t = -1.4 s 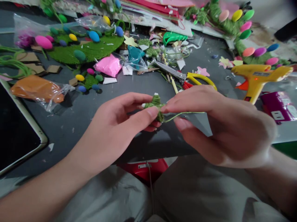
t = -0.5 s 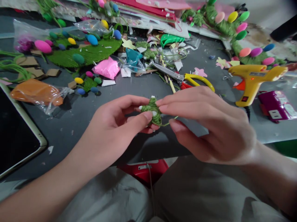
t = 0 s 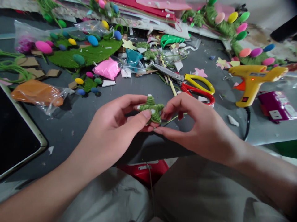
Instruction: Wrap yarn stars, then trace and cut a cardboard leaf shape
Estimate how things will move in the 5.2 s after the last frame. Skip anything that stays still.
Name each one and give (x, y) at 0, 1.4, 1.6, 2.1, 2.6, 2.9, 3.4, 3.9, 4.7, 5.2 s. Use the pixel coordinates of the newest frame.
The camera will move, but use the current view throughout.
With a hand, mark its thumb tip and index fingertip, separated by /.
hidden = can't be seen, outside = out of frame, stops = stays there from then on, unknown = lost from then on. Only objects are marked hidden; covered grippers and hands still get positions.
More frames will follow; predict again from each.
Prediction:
green yarn-wrapped star: (152, 110) (151, 113) (152, 113) (152, 113) (152, 113) (152, 113) (152, 115) (152, 115) (153, 116) (143, 107)
short green yarn strand: (173, 120) (178, 120) (178, 120) (184, 118) (185, 117) (186, 116) (182, 117) (177, 118) (176, 117) (172, 115)
left hand: (155, 110)/(151, 100) (160, 122)/(155, 107) (162, 120)/(157, 106) (163, 115)/(158, 106) (160, 115)/(154, 104) (160, 115)/(154, 104) (161, 114)/(156, 105) (164, 118)/(156, 107) (163, 119)/(157, 107) (142, 117)/(147, 101)
right hand: (159, 129)/(167, 116) (165, 115)/(161, 122) (166, 114)/(159, 121) (172, 112)/(160, 115) (170, 114)/(159, 123) (171, 119)/(161, 126) (174, 115)/(163, 124) (169, 114)/(163, 124) (168, 114)/(162, 124) (207, 96)/(207, 87)

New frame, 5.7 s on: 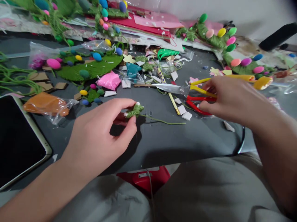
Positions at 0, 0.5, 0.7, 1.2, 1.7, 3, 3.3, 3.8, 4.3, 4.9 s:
green yarn-wrapped star: (135, 111) (131, 110) (132, 110) (134, 112) (127, 103) (150, 122) (151, 123) (152, 124) (152, 124) (153, 126)
scissors with yellow and red handles: (184, 91) (190, 112) (182, 117) (180, 116) (184, 101) (182, 98) stops
left hand: (134, 120)/(137, 106) (130, 119)/(135, 102) (131, 119)/(135, 103) (130, 117)/(135, 106) (134, 111)/(127, 95) (155, 125)/(151, 115) (158, 128)/(153, 116) (156, 129)/(153, 117) (156, 128)/(153, 117) (159, 129)/(156, 120)
right hand: (201, 102)/(209, 96) (204, 125)/(208, 111) (201, 126)/(203, 112) (199, 127)/(202, 112) (198, 113)/(206, 104) (167, 138)/(161, 129) (164, 142)/(157, 128) (167, 141)/(156, 134) (169, 141)/(156, 132) (169, 133)/(161, 125)

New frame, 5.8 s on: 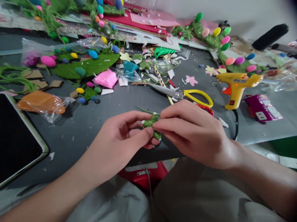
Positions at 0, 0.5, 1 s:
right hand: (164, 128)/(159, 130) (167, 130)/(157, 133) (174, 128)/(157, 129)

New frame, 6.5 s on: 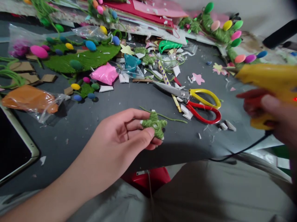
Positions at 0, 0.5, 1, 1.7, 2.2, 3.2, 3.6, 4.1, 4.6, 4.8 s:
green yarn-wrapped star: (154, 125) (155, 126) (156, 127) (154, 129) (156, 132) (156, 137) (156, 136) (156, 136) (157, 135) (158, 134)
left hand: (162, 127)/(155, 119) (163, 127)/(157, 122) (163, 129)/(156, 120) (166, 135)/(160, 122) (167, 137)/(164, 125) (167, 138)/(168, 131) (164, 138)/(167, 128) (167, 139)/(169, 131) (163, 137)/(164, 128) (165, 138)/(169, 128)

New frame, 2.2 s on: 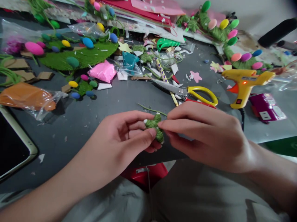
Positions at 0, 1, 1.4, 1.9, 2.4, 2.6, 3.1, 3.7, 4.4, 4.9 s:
left hand: (166, 132)/(162, 121) (165, 133)/(167, 127) (163, 133)/(166, 124) (166, 134)/(168, 127) (162, 133)/(163, 124) (163, 133)/(167, 124) (164, 133)/(168, 123) (163, 134)/(167, 124) (165, 139)/(168, 124) (164, 137)/(166, 124)
right hand: (170, 131)/(165, 135) (176, 138)/(167, 138) (175, 142)/(165, 141) (170, 139)/(167, 140) (175, 134)/(177, 133) (169, 137)/(177, 135) (167, 135)/(175, 134) (169, 135)/(177, 135) stops

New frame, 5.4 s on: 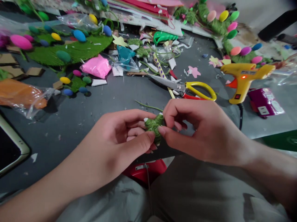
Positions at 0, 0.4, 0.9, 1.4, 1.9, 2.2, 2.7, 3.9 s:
green yarn-wrapped star: (155, 127) (155, 128) (154, 128) (155, 129) (155, 129) (155, 129) (155, 129) (151, 120)
left hand: (160, 134)/(163, 120) (161, 133)/(166, 121) (163, 132)/(165, 122) (162, 133)/(166, 121) (163, 132)/(167, 121) (162, 134)/(165, 122) (164, 134)/(166, 121) (152, 115)/(155, 110)
right hand: (166, 132)/(175, 132) (168, 135)/(175, 134) (167, 134)/(173, 133) (166, 132)/(172, 132) (167, 134)/(174, 135) (167, 133)/(174, 133) (167, 133)/(176, 133) (164, 126)/(162, 116)

